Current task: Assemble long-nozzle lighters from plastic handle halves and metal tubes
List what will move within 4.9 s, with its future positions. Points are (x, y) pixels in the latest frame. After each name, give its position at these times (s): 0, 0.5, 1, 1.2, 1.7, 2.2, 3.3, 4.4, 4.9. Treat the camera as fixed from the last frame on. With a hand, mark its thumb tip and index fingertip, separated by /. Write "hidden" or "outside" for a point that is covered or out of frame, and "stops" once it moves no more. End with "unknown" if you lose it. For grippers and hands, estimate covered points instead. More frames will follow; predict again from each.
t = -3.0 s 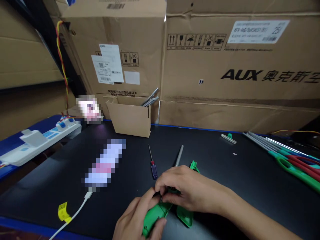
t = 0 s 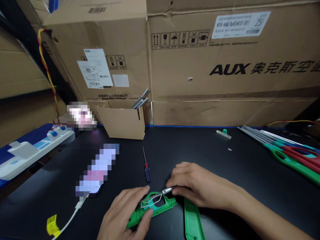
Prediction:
green handle half with lighter mechanism: (145, 211) (145, 213) (141, 213) (139, 213) (139, 212) (137, 211) (133, 214) stops
metal nozzle tube with wires: (180, 185) (181, 187) (182, 194) (182, 197) (182, 197) (180, 192) (178, 190) (180, 185) (184, 186)
teal plastic trigger: (151, 204) (153, 208) (148, 204) (147, 204) (147, 204) (145, 201) (142, 202) (143, 201) (150, 188)
left hand: (147, 208)/(149, 191) (151, 215)/(151, 193) (151, 213)/(150, 196) (151, 212)/(149, 196) (151, 211)/(148, 194) (147, 208)/(145, 194) (135, 209)/(139, 208) (133, 208)/(141, 205) (133, 209)/(142, 203)
right hand: (173, 191)/(168, 194) (175, 189)/(168, 196) (177, 201)/(169, 204) (179, 205)/(170, 207) (179, 205)/(170, 208) (176, 198)/(172, 206) (174, 198)/(166, 202) (158, 206)/(161, 207) (164, 186)/(164, 194)

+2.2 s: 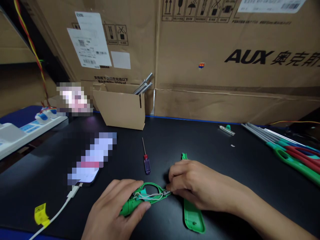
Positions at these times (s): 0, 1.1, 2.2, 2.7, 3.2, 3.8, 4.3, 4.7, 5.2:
metal nozzle tube with wires: (181, 185) (180, 184) (182, 178) (185, 180) (182, 175) (182, 176) (182, 174) stops
teal plastic trigger: (144, 194) (142, 195) (142, 193) (149, 180) (154, 177) (155, 177) (154, 177) (154, 176) (162, 169)
left hand: (145, 200)/(143, 186) (132, 201)/(138, 201) (131, 200)/(139, 197) (131, 200)/(140, 195) (126, 204)/(148, 191) (127, 204)/(146, 200) (131, 201)/(143, 195) (132, 201)/(144, 194) (134, 199)/(143, 194)
right hand: (176, 191)/(171, 199) (174, 191)/(166, 196) (157, 199)/(160, 199) (164, 179)/(163, 186) (167, 179)/(167, 184) (167, 182)/(170, 186) (162, 177)/(169, 182) (166, 178)/(168, 185) (170, 168)/(169, 173)

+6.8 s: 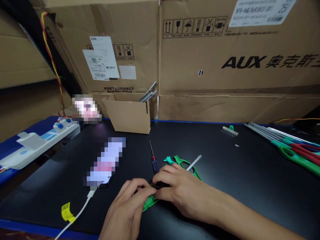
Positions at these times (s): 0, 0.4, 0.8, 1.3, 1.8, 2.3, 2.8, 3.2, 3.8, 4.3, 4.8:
metal nozzle tube with wires: (186, 169) (185, 172) (186, 171) (186, 170) (188, 176) stops
teal plastic trigger: (169, 160) (169, 160) (169, 160) (169, 160) (168, 160) (168, 175) (161, 187) (158, 192) stops
left hand: (143, 198)/(157, 193) (141, 199)/(158, 199) (144, 198)/(157, 199) (144, 199)/(157, 202) (141, 198)/(153, 192) (148, 200)/(159, 197) (147, 206)/(155, 204) (147, 206)/(156, 207) (148, 207)/(156, 198) stops
right hand: (162, 196)/(156, 201) (169, 191)/(168, 197) (170, 189)/(166, 195) (175, 193)/(165, 196) (172, 165)/(174, 165) (176, 176)/(179, 181) (172, 188)/(175, 194) (168, 193)/(172, 199) (164, 194)/(171, 203) (166, 193)/(174, 205) (165, 196)/(167, 204)

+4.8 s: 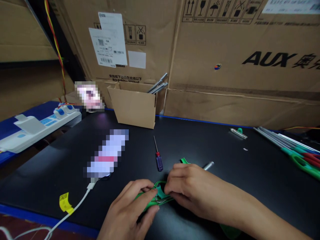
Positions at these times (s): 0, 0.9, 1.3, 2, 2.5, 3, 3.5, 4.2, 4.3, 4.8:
empty green handle half: (185, 161) (185, 161) (185, 161) (185, 161) (185, 161) (202, 197) (233, 191) (237, 196) stops
metal nozzle tube with wires: (195, 177) (195, 177) (196, 177) (197, 178) (194, 183) (192, 186) (192, 186) (191, 190) (191, 190) (193, 196)
teal plastic trigger: (161, 192) (159, 193) (159, 193) (159, 194) (156, 194) (150, 194) (150, 194) (150, 195) (150, 194) (149, 192)
left hand: (150, 204)/(160, 195) (150, 203)/(159, 192) (149, 204)/(160, 199) (152, 207)/(161, 200) (149, 205)/(152, 207) (159, 203)/(168, 194) (161, 199)/(170, 199) (160, 199)/(170, 200) (160, 200)/(170, 196) (160, 199)/(170, 202)
right hand: (170, 195)/(173, 204) (169, 198)/(165, 203) (168, 198)/(166, 203) (192, 189)/(181, 191) (186, 194)/(178, 192) (208, 220)/(201, 218) (221, 204)/(211, 192) (193, 192)/(184, 194) (193, 192)/(184, 194) (197, 196)/(186, 203)

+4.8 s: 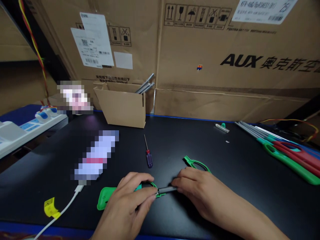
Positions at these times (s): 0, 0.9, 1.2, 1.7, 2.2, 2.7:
teal plastic trigger: (138, 188) (139, 189) (139, 189) (139, 188) (143, 197) (139, 193)
left hand: (149, 194)/(158, 195) (149, 195)/(158, 196) (149, 194)/(158, 193) (146, 197)/(153, 201) (141, 202)/(152, 192) (133, 203)/(136, 204)
right hand: (183, 187)/(173, 194) (180, 188)/(169, 192) (181, 189)/(170, 193) (180, 192)/(169, 192) (169, 196)/(158, 198) (160, 196)/(160, 202)

